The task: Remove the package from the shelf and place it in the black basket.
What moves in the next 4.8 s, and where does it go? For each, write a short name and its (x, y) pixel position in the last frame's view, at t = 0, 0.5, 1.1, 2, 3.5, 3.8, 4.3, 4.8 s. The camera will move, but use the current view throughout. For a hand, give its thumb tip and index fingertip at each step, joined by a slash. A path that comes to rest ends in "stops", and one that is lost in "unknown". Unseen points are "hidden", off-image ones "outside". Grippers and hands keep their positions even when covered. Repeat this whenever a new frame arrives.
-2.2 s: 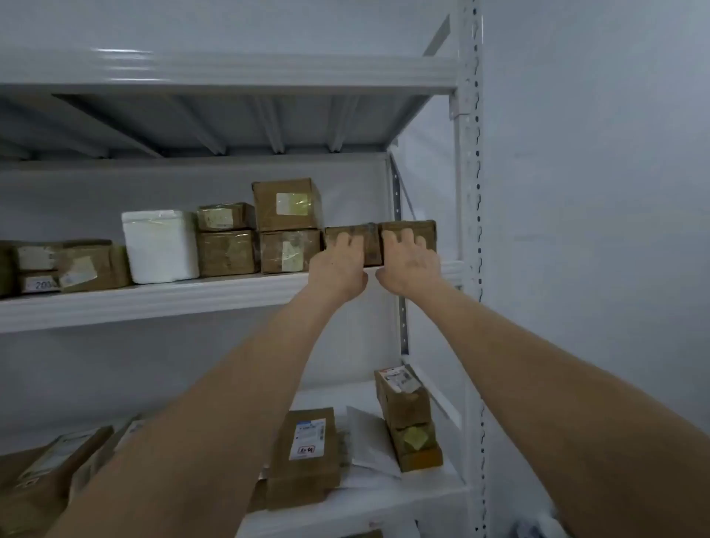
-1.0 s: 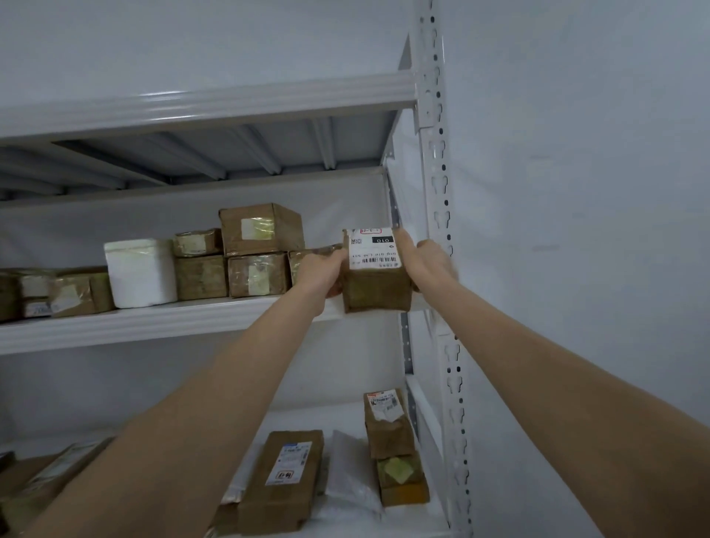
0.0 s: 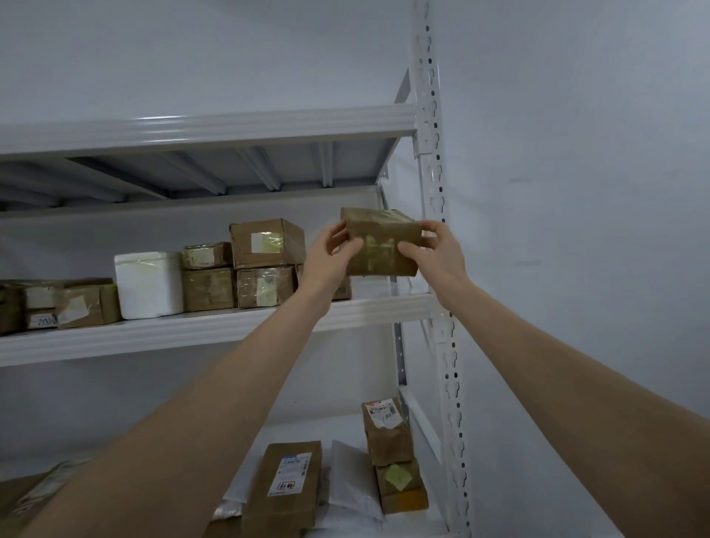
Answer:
small brown box with yellow tape: (382, 242) (390, 273) (399, 273) stops
dark brown box with white label: (339, 287) (339, 287) (325, 279) (332, 297) (329, 275) (332, 281) stops
left hand: (357, 240)/(348, 225) (364, 276)/(378, 255) (302, 275)/(297, 259) (308, 291)/(311, 295) (305, 276)/(307, 255) (316, 287)/(328, 267) (231, 248)/(210, 231) (229, 235)/(214, 231)
right hand: (399, 243)/(415, 226) (397, 278)/(394, 254) (360, 272)/(354, 247) (347, 276)/(349, 288) (354, 274)/(345, 254) (338, 284)/(331, 268) (269, 258)/(286, 233) (249, 238)/(284, 225)

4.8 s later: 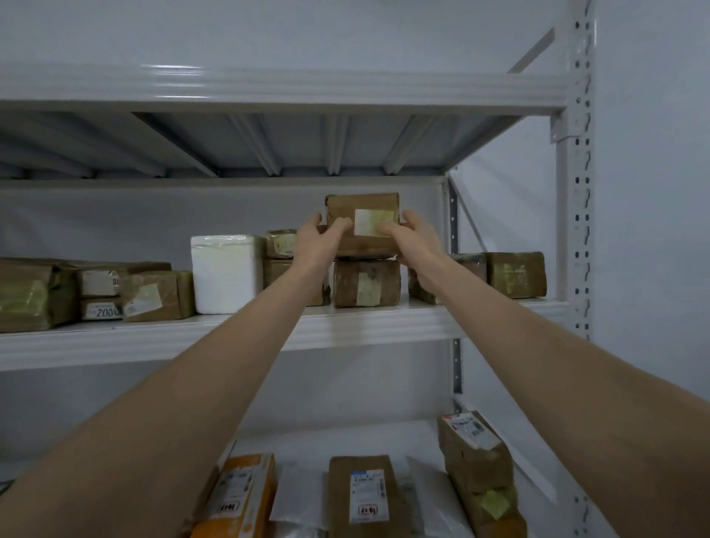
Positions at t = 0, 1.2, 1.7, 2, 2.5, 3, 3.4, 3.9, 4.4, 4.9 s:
cardboard box with blue-and-white label: (363, 225) (389, 361) (375, 454) (374, 464) (355, 501) (346, 520) outside outside outside outside
left hand: (348, 219)/(318, 214) (313, 389)/(335, 337) (334, 392)/(325, 401) (329, 430)/(319, 419) (318, 457)/(299, 455) (283, 468)/(263, 492) outside outside outside unknown
right hand: (374, 224)/(402, 211) (438, 359)/(419, 361) (411, 428)/(403, 423) (402, 463)/(397, 422) (388, 477)/(397, 430) (377, 506)/(380, 495) outside outside outside outside

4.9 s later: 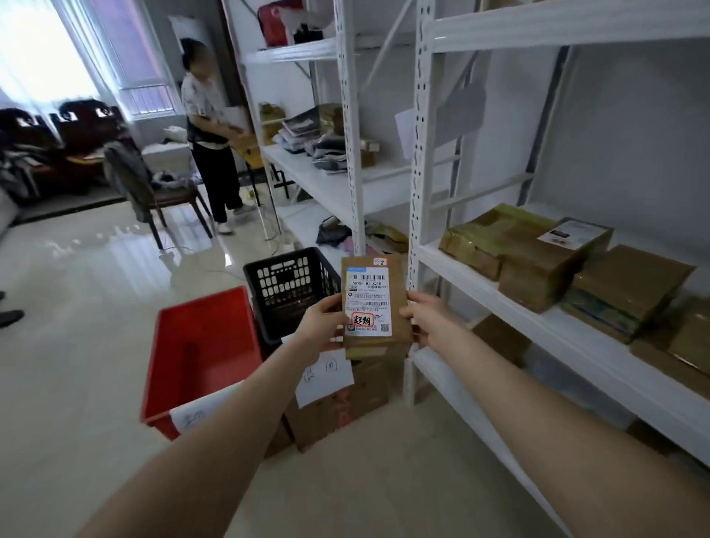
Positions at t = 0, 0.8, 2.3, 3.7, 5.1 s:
cardboard box with blue-and-white label: (375, 305) (305, 266) (309, 287) (309, 296) (309, 296)
left hand: (350, 320)/(347, 296) (294, 272)/(287, 263) (302, 302)/(299, 290) (484, 349)/(522, 317) unknown
right hand: (401, 315)/(399, 293) (326, 271)/(325, 260) (317, 301)/(311, 288) (522, 386)/(556, 349) unknown

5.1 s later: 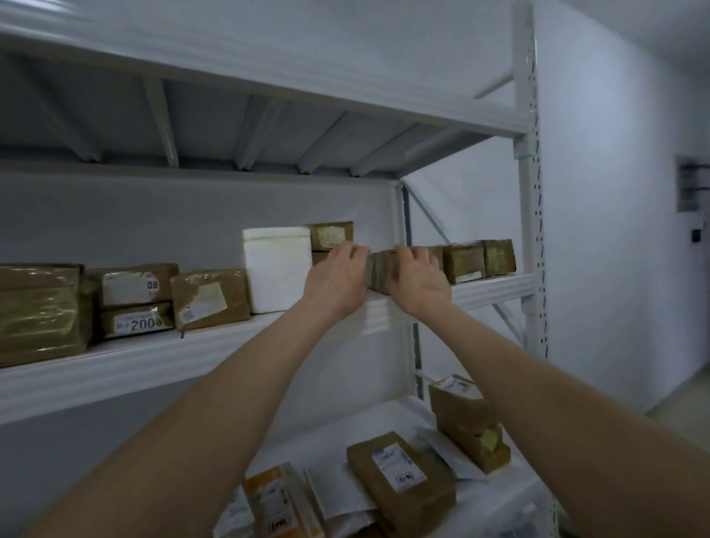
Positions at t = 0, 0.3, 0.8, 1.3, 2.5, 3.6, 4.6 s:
taped cardboard box with 010 label: (384, 270) (415, 270) (436, 272) (450, 267) (451, 384) outside hidden
left hand: (359, 275)/(365, 244) (403, 256)/(385, 228) (423, 234)/(392, 238) (437, 240)/(409, 269) (447, 390)/(414, 377) outside unknown
right hand: (392, 279)/(399, 248) (427, 252)/(455, 238) (466, 225)/(449, 253) (481, 250)/(464, 268) (483, 377)/(468, 373) outside unknown

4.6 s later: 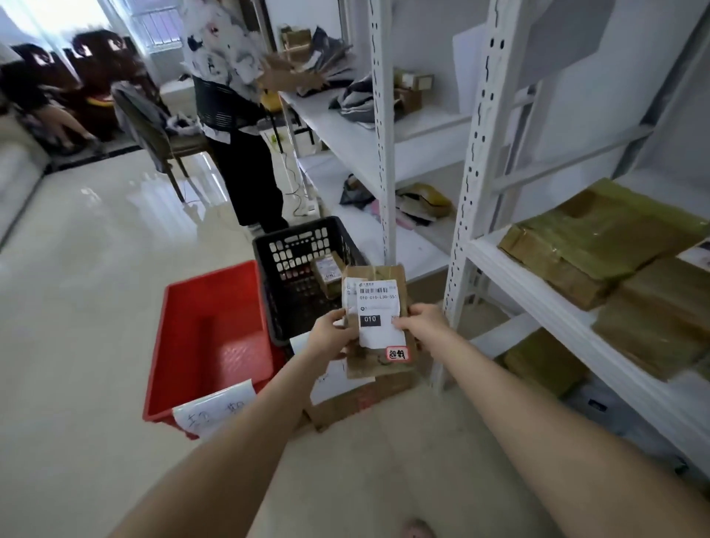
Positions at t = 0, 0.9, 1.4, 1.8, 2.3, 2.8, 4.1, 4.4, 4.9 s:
taped cardboard box with 010 label: (376, 321) (306, 286) (303, 289) (301, 284) (302, 287) (302, 287) hidden hidden hidden
left hand: (360, 322)/(349, 309) (295, 289)/(289, 283) (307, 300)/(297, 289) (304, 306)/(299, 285) (298, 287)/(302, 271) (333, 269)/(350, 251) unknown
right hand: (392, 326)/(394, 317) (317, 283)/(317, 277) (313, 302)/(307, 292) (321, 304)/(307, 286) (324, 287)/(318, 272) (359, 272)/(364, 256) unknown

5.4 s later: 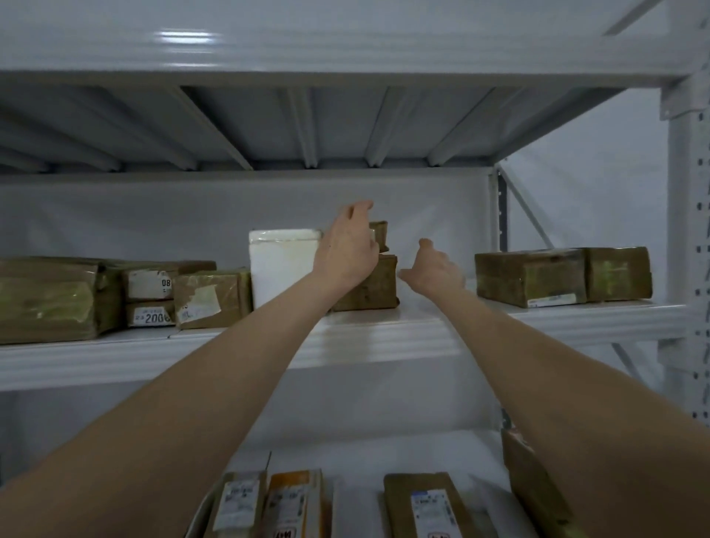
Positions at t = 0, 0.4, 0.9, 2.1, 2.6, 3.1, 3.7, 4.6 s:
small flat taped box: (375, 235) (372, 236) (378, 238) (445, 238) (443, 289) (482, 286) stops
olive-brown tape-wrapped box: (372, 285) (372, 285) (372, 285) (372, 285) (372, 285) (380, 282) (402, 283) (412, 353)
left hand: (370, 234)/(368, 196) (375, 237)/(357, 198) (373, 207)/(347, 207) (423, 249)/(418, 217) (426, 279)/(437, 263) (372, 253)/(354, 243) (369, 241)/(364, 257) (342, 357)/(359, 349)
right hand: (404, 267)/(425, 244) (400, 271)/(406, 246) (410, 209)/(405, 228) (490, 220)/(488, 209) (454, 281)/(440, 279) (396, 265)/(403, 239) (429, 249)/(428, 262) (459, 330)/(456, 348)

